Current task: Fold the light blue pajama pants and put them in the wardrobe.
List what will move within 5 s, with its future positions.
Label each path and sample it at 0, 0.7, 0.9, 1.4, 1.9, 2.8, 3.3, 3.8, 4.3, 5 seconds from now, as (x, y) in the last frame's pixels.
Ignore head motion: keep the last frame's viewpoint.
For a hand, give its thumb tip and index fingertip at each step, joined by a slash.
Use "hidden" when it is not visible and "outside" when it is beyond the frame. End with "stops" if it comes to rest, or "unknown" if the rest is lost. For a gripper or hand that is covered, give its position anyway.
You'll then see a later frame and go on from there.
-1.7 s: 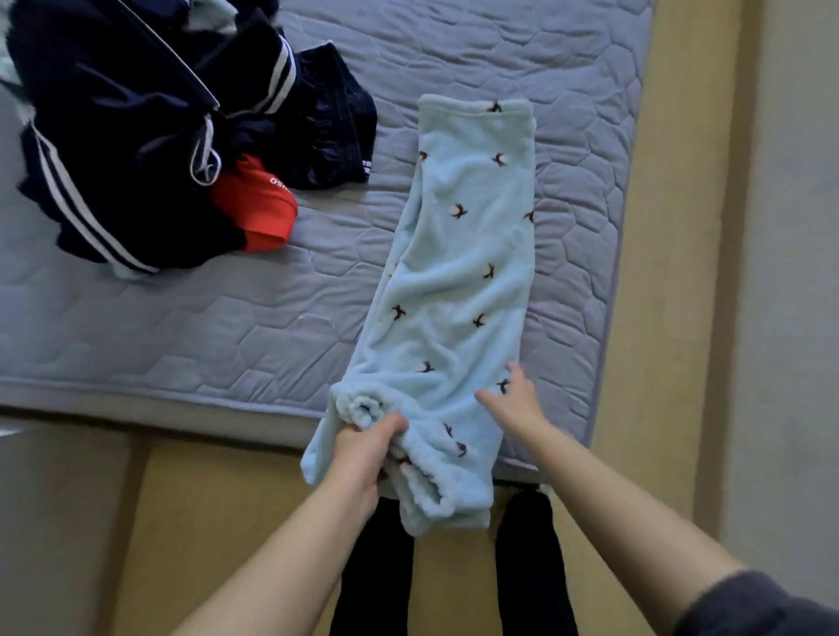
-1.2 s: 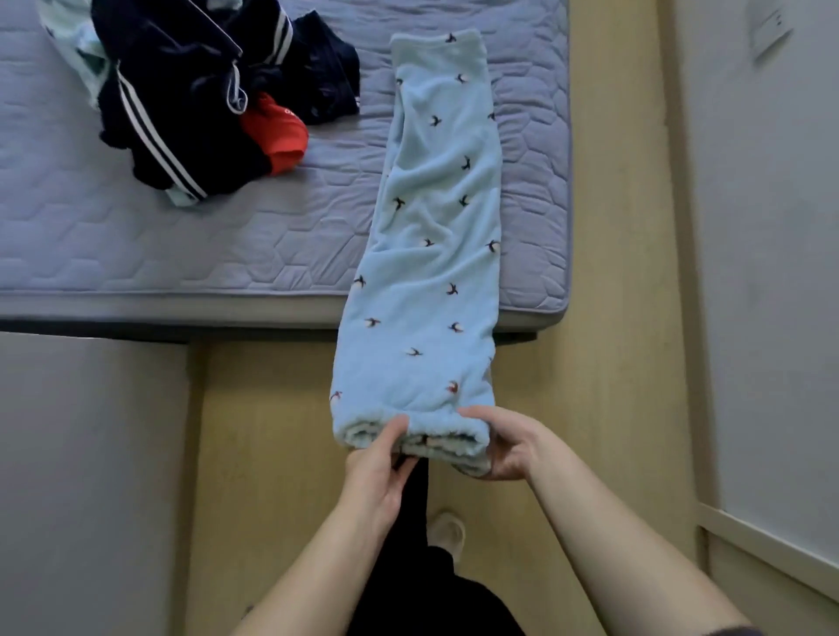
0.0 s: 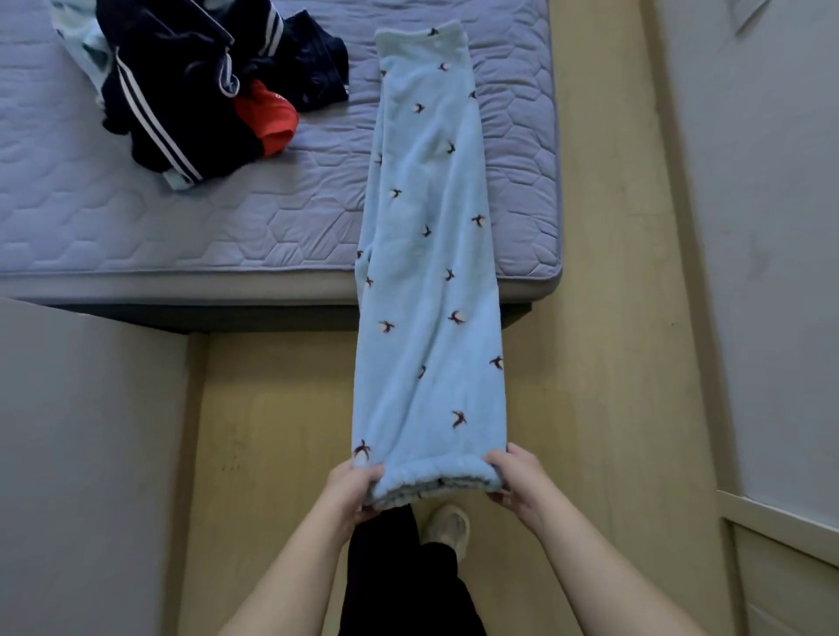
light blue pajama pants: (427, 269) (430, 275) (430, 274) (428, 264) (420, 159) (423, 142) (424, 148) (430, 180) (436, 191) (434, 147)
left hand: (388, 471)/(380, 449) (388, 476)/(389, 465) (386, 455)/(385, 449) (364, 439)/(386, 425) (383, 164)/(380, 168) (392, 139)/(390, 155) (374, 204)/(376, 214) (379, 252)/(380, 259) (374, 240)/(360, 230) (392, 118)/(368, 106)
right hand: (483, 466)/(474, 452) (491, 476)/(490, 472) (495, 458)/(492, 444) (509, 439)/(481, 423) (479, 168)/(480, 168) (454, 161)/(460, 172) (471, 203)/(468, 212) (488, 245)/(486, 252) (505, 243)/(505, 221) (472, 124)/(480, 139)

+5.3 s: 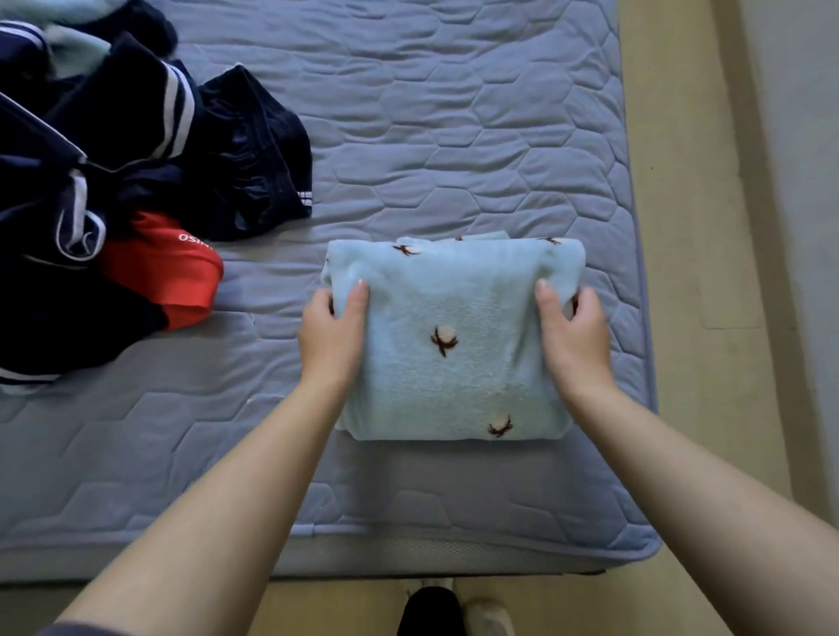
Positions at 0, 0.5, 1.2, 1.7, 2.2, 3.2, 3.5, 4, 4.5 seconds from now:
light blue pajama pants: (454, 340) (453, 337) (456, 345) (457, 345) (449, 331) (452, 310) (447, 313) (450, 317) (462, 354)
left hand: (359, 279)/(356, 300) (347, 236)/(346, 259) (350, 369)/(348, 408) (338, 359)/(339, 383) (433, 303)/(422, 257) (405, 205)/(407, 209) (394, 217)/(401, 213) (398, 242)/(358, 215) (391, 351)/(389, 365)
right hand: (544, 281)/(548, 300) (568, 242)/(561, 273) (560, 362)/(559, 393) (573, 370)/(568, 382) (454, 313)/(453, 268) (510, 202)/(523, 203) (494, 225)/(505, 183) (451, 294)/(460, 245) (537, 340)/(515, 353)

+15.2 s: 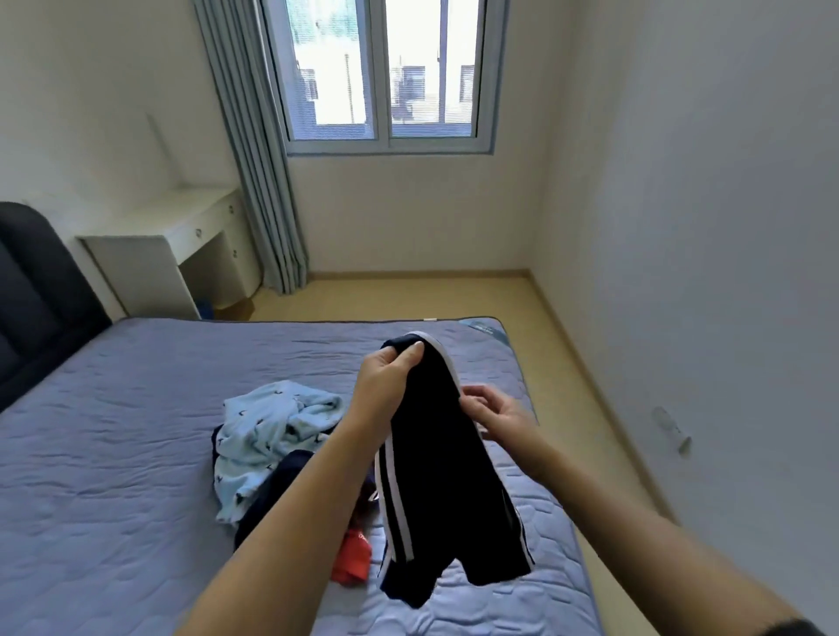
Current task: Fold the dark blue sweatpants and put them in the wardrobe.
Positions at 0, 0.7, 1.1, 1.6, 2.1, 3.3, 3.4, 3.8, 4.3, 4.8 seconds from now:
dark blue striped sweatpants: (439, 479) (361, 484) (331, 504) (338, 531) (385, 512) (403, 516) (408, 521) (422, 557) (413, 555) (413, 451)
left hand: (423, 346)/(431, 354) (260, 465)/(251, 466) (253, 428)/(279, 387) (320, 457)/(329, 418) (339, 396)/(350, 386) (323, 419)/(324, 414) (318, 426)/(318, 410) (354, 456)/(372, 447) (333, 449)/(321, 452) (294, 341)/(273, 320)
right hand: (457, 402)/(450, 395) (369, 402)/(352, 408) (343, 430)/(347, 438) (390, 402)/(377, 399) (405, 442)/(398, 444) (508, 442)/(486, 428) (512, 455)/(485, 444) (543, 485)/(528, 497) (525, 489)/(543, 491) (532, 371)/(564, 372)

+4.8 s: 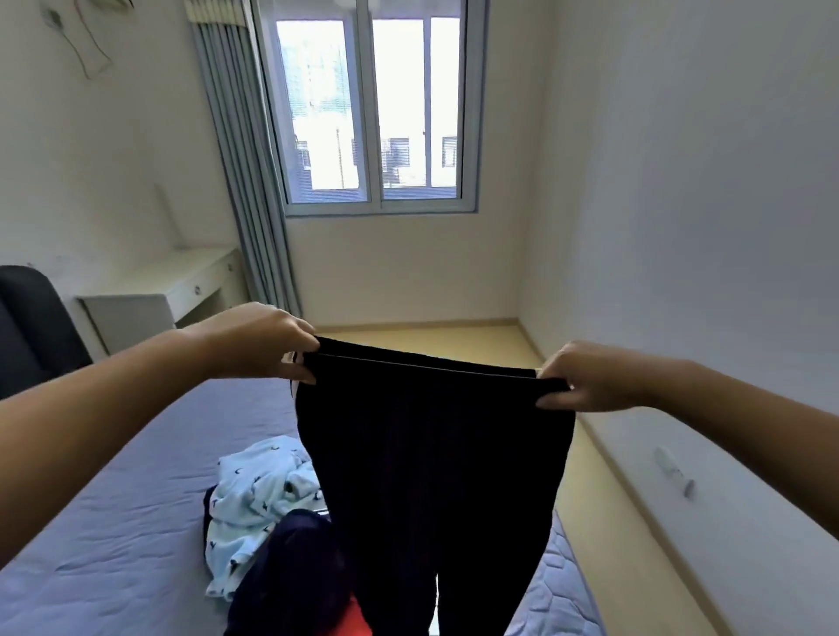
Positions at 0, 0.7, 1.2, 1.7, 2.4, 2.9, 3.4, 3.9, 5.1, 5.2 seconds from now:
dark blue striped sweatpants: (433, 485) (434, 395) (432, 393) (429, 371) (427, 375) (440, 397) (428, 411) (465, 408) (421, 405) (415, 407)
left hand: (323, 381)/(300, 363) (315, 236)/(331, 228) (295, 218)/(305, 217) (300, 217)/(300, 210) (353, 202)/(349, 217) (423, 240)/(424, 252) (449, 276)/(418, 256) (411, 325)/(419, 301) (356, 329)/(343, 308) (359, 337)/(363, 313)
right hand: (539, 402)/(568, 402) (521, 250)/(539, 261) (539, 292)/(556, 286) (540, 225)/(541, 227) (482, 210)/(482, 221) (443, 245)/(441, 249) (446, 308)/(444, 289) (488, 313)/(481, 285) (473, 302)/(457, 300) (468, 305)/(454, 305)

